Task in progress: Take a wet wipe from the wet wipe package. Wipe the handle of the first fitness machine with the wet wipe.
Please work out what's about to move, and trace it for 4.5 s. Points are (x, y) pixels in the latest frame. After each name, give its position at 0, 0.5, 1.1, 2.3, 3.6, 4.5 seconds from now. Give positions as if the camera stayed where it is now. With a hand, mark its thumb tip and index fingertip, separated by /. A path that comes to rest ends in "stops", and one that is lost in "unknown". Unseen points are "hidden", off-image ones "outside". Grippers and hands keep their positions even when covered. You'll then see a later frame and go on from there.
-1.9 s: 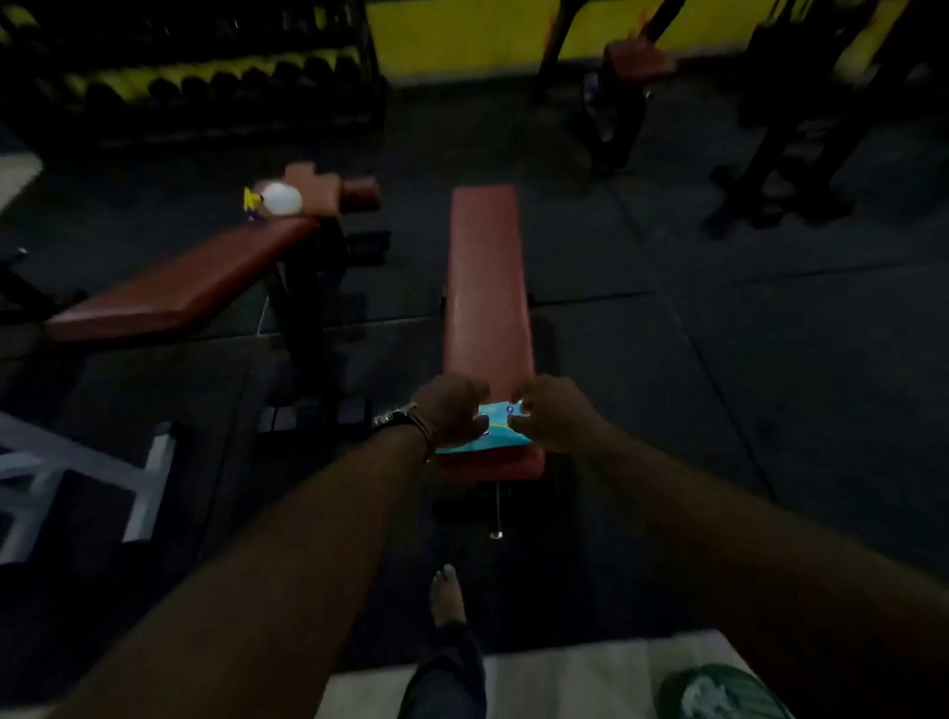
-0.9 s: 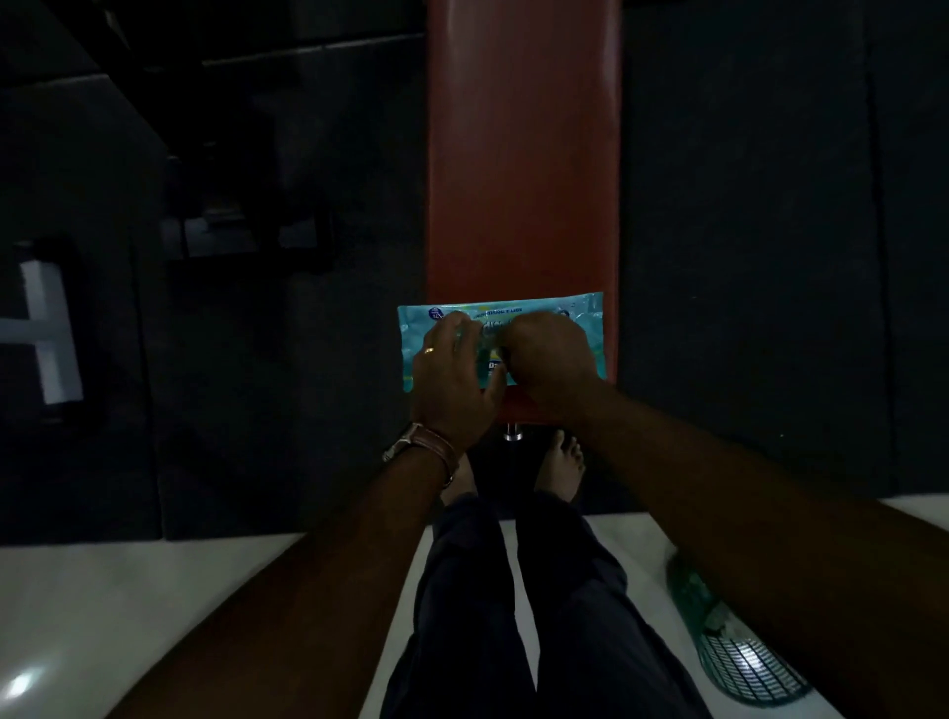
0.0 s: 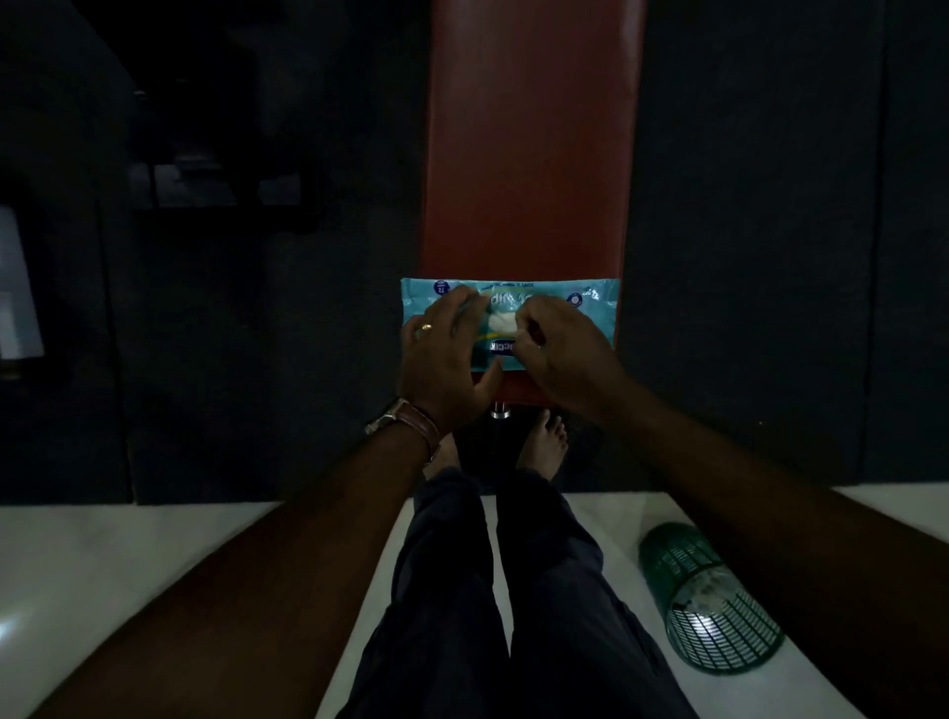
turquoise wet wipe package: (509, 323) (507, 326) (507, 326) (491, 336) hidden hidden
white wet wipe: (503, 322) (494, 323) (510, 319) (544, 299) hidden outside
right hand: (514, 333)/(521, 333) (504, 329)/(507, 319) (528, 312)/(527, 309) (561, 304)/(556, 289) unknown

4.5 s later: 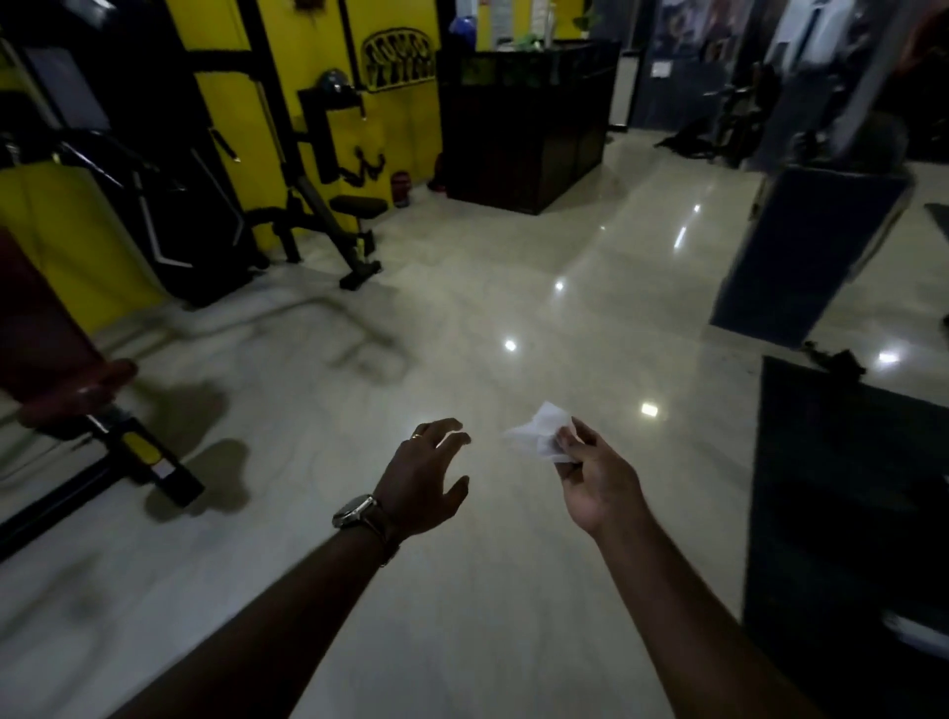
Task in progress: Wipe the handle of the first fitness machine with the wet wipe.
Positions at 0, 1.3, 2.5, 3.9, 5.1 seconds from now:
white wet wipe: (544, 433) (429, 169) (417, 121) (367, 90) (361, 95)
left hand: (465, 479)/(467, 441) (398, 191)/(394, 180) (402, 129)/(400, 125) (370, 108)/(360, 104) (368, 113)/(362, 110)
right hand: (554, 435)/(556, 422) (431, 165)/(427, 160) (417, 121)/(415, 118) (368, 91)/(368, 90) (360, 95)/(364, 97)

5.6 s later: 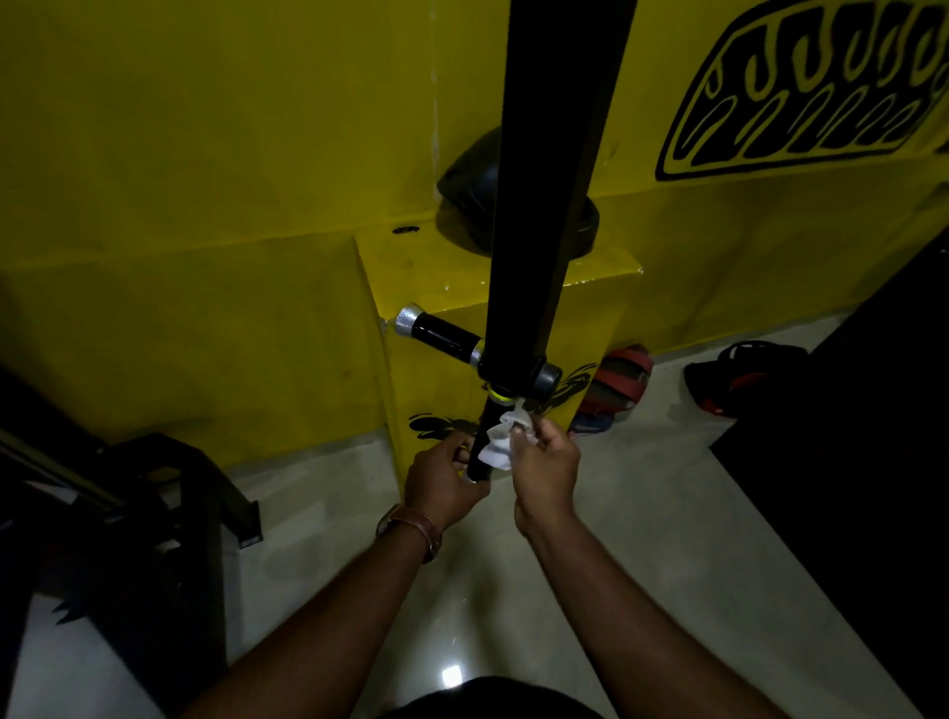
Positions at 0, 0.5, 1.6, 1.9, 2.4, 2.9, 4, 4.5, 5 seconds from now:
white wet wipe: (507, 439) (493, 397) (485, 432) (490, 459) (499, 448) (507, 444) (509, 429) (492, 436) (490, 466)
right hand: (516, 430)/(510, 423) (518, 376)/(490, 385) (483, 419)/(500, 433) (486, 446)/(499, 451) (506, 433)/(516, 427) (517, 435)/(520, 423) (520, 414)/(525, 438) (479, 436)/(507, 457) (487, 464)/(510, 475)

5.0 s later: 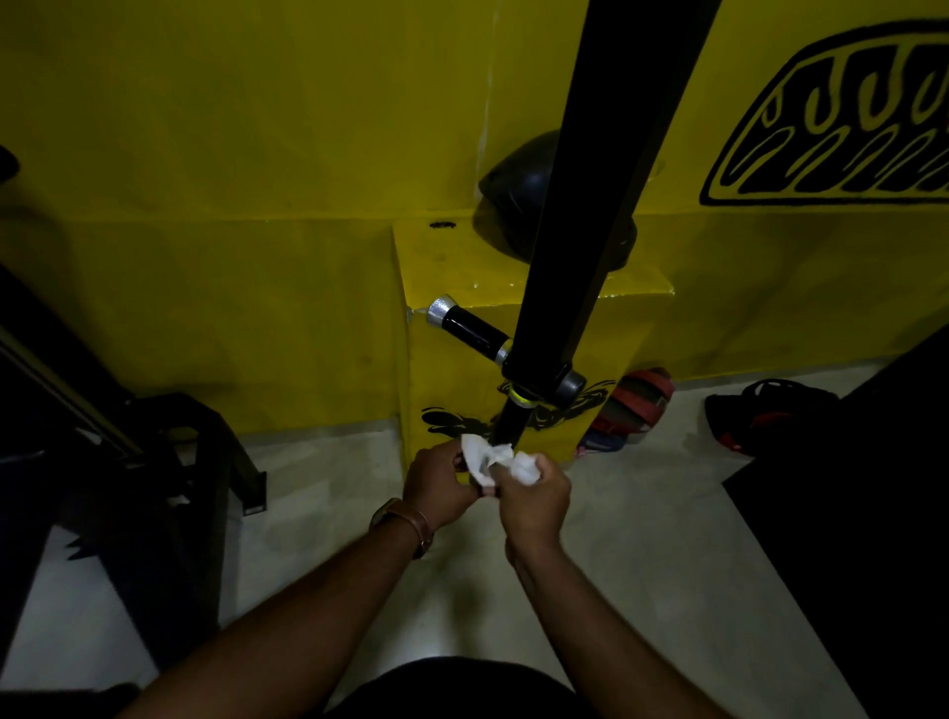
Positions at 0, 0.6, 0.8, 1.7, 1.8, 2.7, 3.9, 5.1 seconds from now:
white wet wipe: (497, 463) (515, 450) (501, 463) (502, 451) (482, 411) (507, 462) (508, 454) (497, 477)
left hand: (492, 486)/(487, 453) (489, 482)/(481, 456) (489, 479)/(481, 452) (487, 481)/(481, 453) (490, 479)/(486, 455) (489, 484)/(483, 457) (496, 484)/(489, 463) (468, 483)/(492, 459)
right hand: (494, 460)/(515, 474) (520, 441)/(517, 445) (515, 447)/(515, 446) (502, 450)/(508, 455) (493, 442)/(497, 422) (522, 458)/(513, 462) (511, 453)/(519, 444) (516, 470)/(516, 467)

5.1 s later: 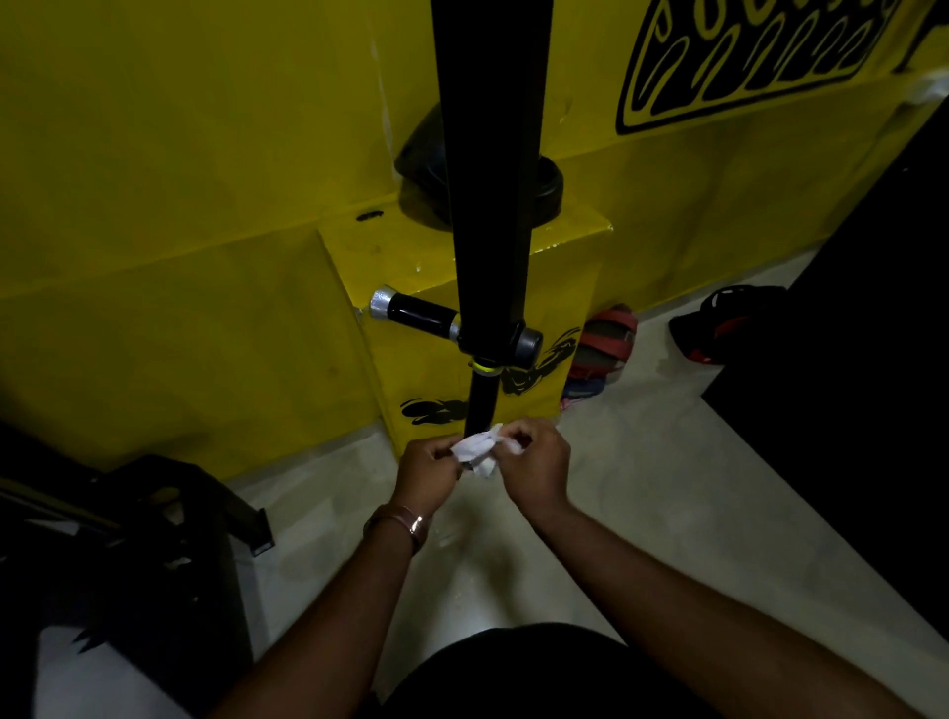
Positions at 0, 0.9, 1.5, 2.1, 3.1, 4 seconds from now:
white wet wipe: (483, 451) (488, 472) (493, 481) (478, 461) (461, 427) (499, 420)
left hand: (458, 464)/(475, 434) (464, 442)/(466, 405) (442, 457)/(461, 406) (474, 463)/(471, 436) (474, 456)/(471, 443) (483, 457)/(465, 424)
right hand: (500, 438)/(499, 436) (486, 453)/(478, 449) (487, 475)/(484, 471) (470, 458)/(485, 457) (467, 440)/(465, 423) (496, 398)/(492, 393)

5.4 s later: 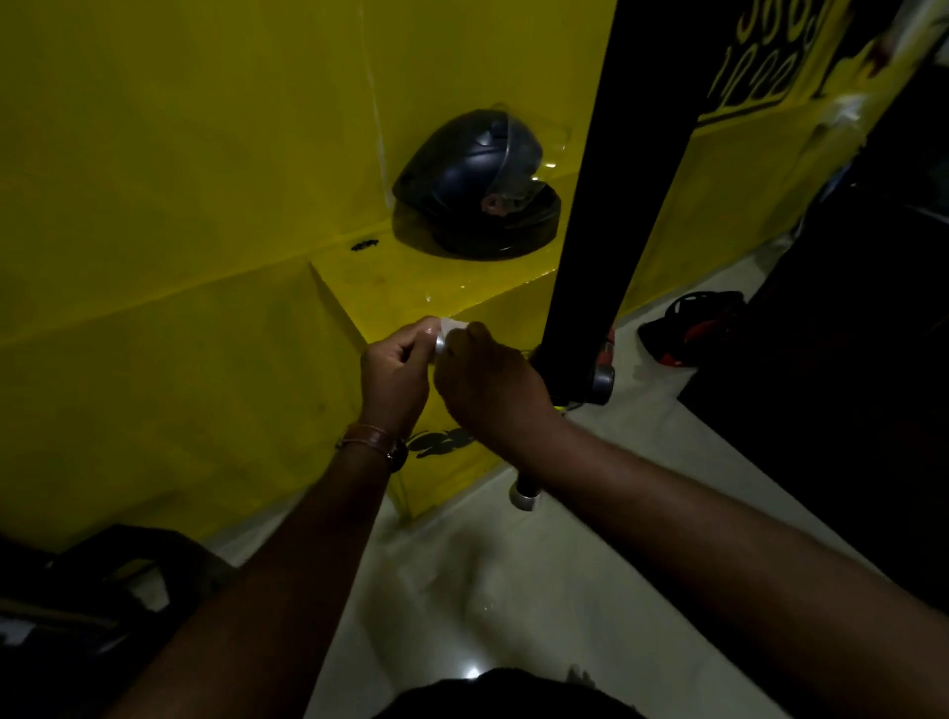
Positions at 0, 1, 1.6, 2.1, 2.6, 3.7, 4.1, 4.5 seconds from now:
white wet wipe: (451, 329) (450, 354) (479, 384) (452, 375) (450, 346) (453, 339) (426, 362) (424, 349)
left hand: (431, 329)/(443, 320) (428, 329)/(439, 322) (432, 330)/(445, 326) (428, 331)/(442, 324) (430, 329)/(439, 319) (430, 331)/(434, 317) (431, 369)/(434, 343) (487, 379)/(476, 342)
right hand: (466, 368)/(470, 357) (455, 346)/(462, 343) (477, 399)/(469, 404) (448, 369)/(463, 341) (464, 367)/(456, 355) (455, 336)/(463, 337) (428, 344)/(432, 352) (434, 351)/(429, 338)

